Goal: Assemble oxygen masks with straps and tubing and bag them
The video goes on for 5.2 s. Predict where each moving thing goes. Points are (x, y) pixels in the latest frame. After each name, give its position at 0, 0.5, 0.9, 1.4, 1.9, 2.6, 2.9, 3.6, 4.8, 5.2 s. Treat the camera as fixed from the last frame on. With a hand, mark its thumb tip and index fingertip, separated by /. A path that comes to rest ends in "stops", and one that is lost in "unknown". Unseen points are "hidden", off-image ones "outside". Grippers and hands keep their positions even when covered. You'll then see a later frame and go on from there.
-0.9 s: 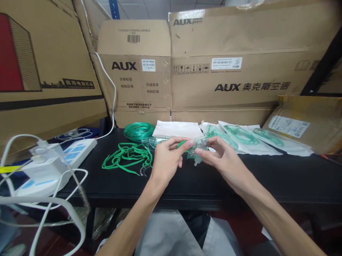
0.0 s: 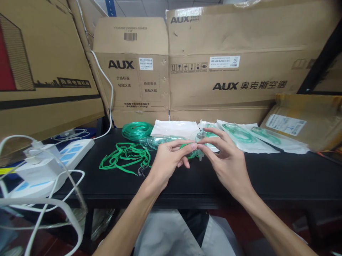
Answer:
clear oxygen mask: (200, 143) (200, 146) (200, 146) (193, 147) (203, 146) (213, 167) (213, 167) (211, 153) stops
green elastic strap: (192, 151) (194, 151) (193, 150) (199, 143) (205, 154) (194, 179) (195, 179) (194, 167) stops
left hand: (199, 144)/(197, 143) (198, 143)/(199, 138) (203, 151)/(199, 146) (195, 149)/(192, 144) (201, 152)/(196, 139) (190, 162)/(194, 158) (194, 164)/(197, 166) (197, 145)/(196, 141) (193, 144)/(196, 140) (194, 145)/(196, 142)
right hand: (203, 145)/(198, 145) (207, 144)/(203, 147) (208, 145)/(204, 148) (231, 131)/(231, 133) (203, 150)/(204, 132) (214, 172)/(206, 162) (215, 173)/(206, 162) (217, 162)/(206, 143) stops

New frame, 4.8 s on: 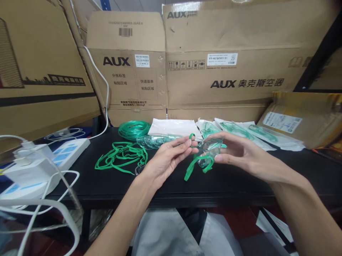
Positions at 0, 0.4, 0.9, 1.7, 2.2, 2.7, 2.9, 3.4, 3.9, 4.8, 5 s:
clear oxygen mask: (210, 149) (210, 150) (208, 151) (193, 157) (195, 157) (200, 156) (205, 153) (199, 156) (185, 152) (191, 154) (193, 156)
green elastic strap: (193, 164) (193, 164) (190, 162) (185, 168) (187, 168) (188, 159) (187, 161) (191, 155) (200, 155) (184, 135) (188, 136)
left hand: (191, 143)/(193, 138) (191, 144)/(194, 140) (194, 142)/(194, 139) (190, 137)/(188, 138) (189, 139)/(186, 138) (193, 141)/(188, 144) (191, 138)/(188, 148) (202, 150)/(203, 140) (190, 150)/(191, 145) (190, 140)/(187, 144) (194, 142)/(192, 144)
right hand: (214, 158)/(203, 141) (214, 159)/(203, 141) (209, 161)/(201, 143) (194, 148)/(191, 147) (195, 148)/(194, 147) (200, 146)/(197, 149) (210, 141)/(206, 143) (209, 145)/(203, 149) (222, 139)/(215, 142) (195, 145)/(195, 147) (195, 145)/(196, 139)

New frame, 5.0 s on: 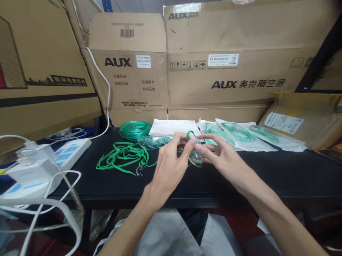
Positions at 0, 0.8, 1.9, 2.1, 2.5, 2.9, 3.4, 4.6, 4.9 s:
clear oxygen mask: (195, 156) (209, 158) (209, 158) (209, 157) (223, 158) (258, 160) (264, 161) stops
green elastic strap: (190, 136) (184, 165) (184, 170) (185, 170) (200, 169) (234, 166) hidden (249, 163) (242, 162)
coiled green tubing: (135, 128) (135, 128) (132, 117) (123, 102) (144, 74) (197, 176) (195, 176) (194, 175) (194, 173)
left hand: (195, 142)/(194, 144) (174, 157)/(171, 161) (127, 109)/(126, 111) (117, 93)/(116, 94) (131, 64)/(132, 65) (192, 200)/(195, 203) (182, 159)/(187, 153) (186, 160)/(188, 161) (177, 157)/(181, 160)
right hand: (197, 145)/(197, 139) (206, 164)/(200, 153) (205, 164)/(198, 152) (205, 164)/(198, 152) (220, 164)/(212, 151) (253, 164)/(244, 153) (205, 158)/(201, 160) (201, 159)/(198, 162) (208, 162)/(200, 164)

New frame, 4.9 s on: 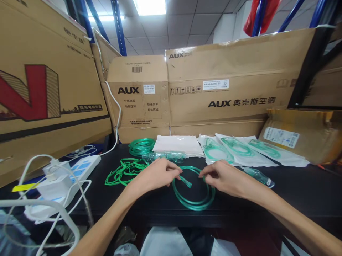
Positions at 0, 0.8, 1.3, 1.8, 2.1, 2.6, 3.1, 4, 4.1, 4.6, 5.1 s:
clear oxygen mask: (259, 176) (252, 174) (215, 167) (208, 173) (208, 174) (206, 175) (204, 172) (202, 174) (203, 174) (206, 176) (207, 173)
green elastic strap: (240, 178) (228, 177) (227, 190) (225, 194) (224, 195) (224, 193) (207, 183) (219, 195) (222, 197) (227, 205) (213, 212)
coiled green tubing: (193, 188) (191, 191) (190, 189) (189, 184) (188, 183) (189, 183) (190, 181) (190, 183) stops
left hand: (178, 172)/(182, 175) (186, 206)/(188, 201) (187, 172)/(192, 169) (187, 172)/(191, 173) (187, 172)/(190, 171) (191, 173)/(192, 181) (193, 174)/(194, 183) (191, 170)/(194, 169) (192, 170)/(196, 169) (192, 171)/(195, 172) (190, 172)/(195, 180)
right hand: (207, 178)/(200, 180) (249, 173)/(250, 169) (211, 167)/(210, 160) (203, 176)/(200, 168) (202, 178)/(199, 169) (200, 181)/(198, 168) (200, 177)/(195, 167) (199, 170)/(202, 178) (200, 170)/(204, 179) (204, 173)/(210, 183) (202, 176)/(198, 168)

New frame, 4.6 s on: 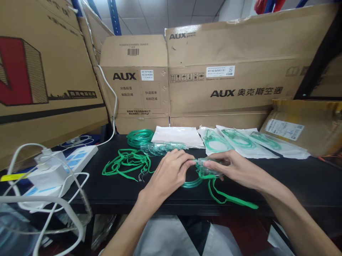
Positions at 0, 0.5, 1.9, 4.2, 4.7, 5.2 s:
clear oxygen mask: (207, 167) (208, 164) (207, 162) (212, 169) (211, 172) (211, 175)
green elastic strap: (227, 196) (213, 202) (216, 197) (220, 190) (228, 188) (238, 186)
coiled green tubing: (191, 175) (191, 175) (191, 176) (196, 210) (210, 215) (226, 220)
left hand: (193, 162)/(196, 163) (189, 163)/(195, 171) (189, 161)/(196, 164) unknown
right hand: (205, 164)/(211, 174) (202, 167)/(199, 159) (201, 163)/(199, 158) (220, 194)/(212, 215) unknown

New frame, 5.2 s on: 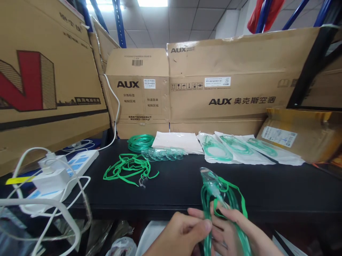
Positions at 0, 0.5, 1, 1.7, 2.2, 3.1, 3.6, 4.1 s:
clear oxygen mask: (210, 180) (228, 160) (227, 162) (262, 170) (241, 178) (222, 191) (222, 192) (226, 192)
green elastic strap: (235, 191) (247, 167) (244, 168) (297, 181) (274, 186) (257, 204) (258, 205) (256, 192)
coiled green tubing: (224, 224) (242, 196) (242, 196) (288, 217) (271, 222) (252, 233) (247, 233) (249, 224)
white packaging bag: (177, 142) (177, 142) (178, 140) (202, 172) (202, 170) (206, 169) (205, 168) (201, 163)
left hand: (213, 220)/(216, 255) (204, 153)/(199, 159) (200, 142)/(196, 142) (196, 216)/(199, 203) (206, 201)/(202, 196) (208, 175)/(210, 183) (206, 174)/(211, 179) (216, 182)/(222, 177)
right hand: (219, 202)/(207, 210) (230, 175)/(232, 178) (230, 175)/(232, 180) (272, 195)/(275, 204) (262, 208)/(261, 216) (246, 219)/(252, 233) (240, 211)/(248, 235) (233, 204)/(242, 228)

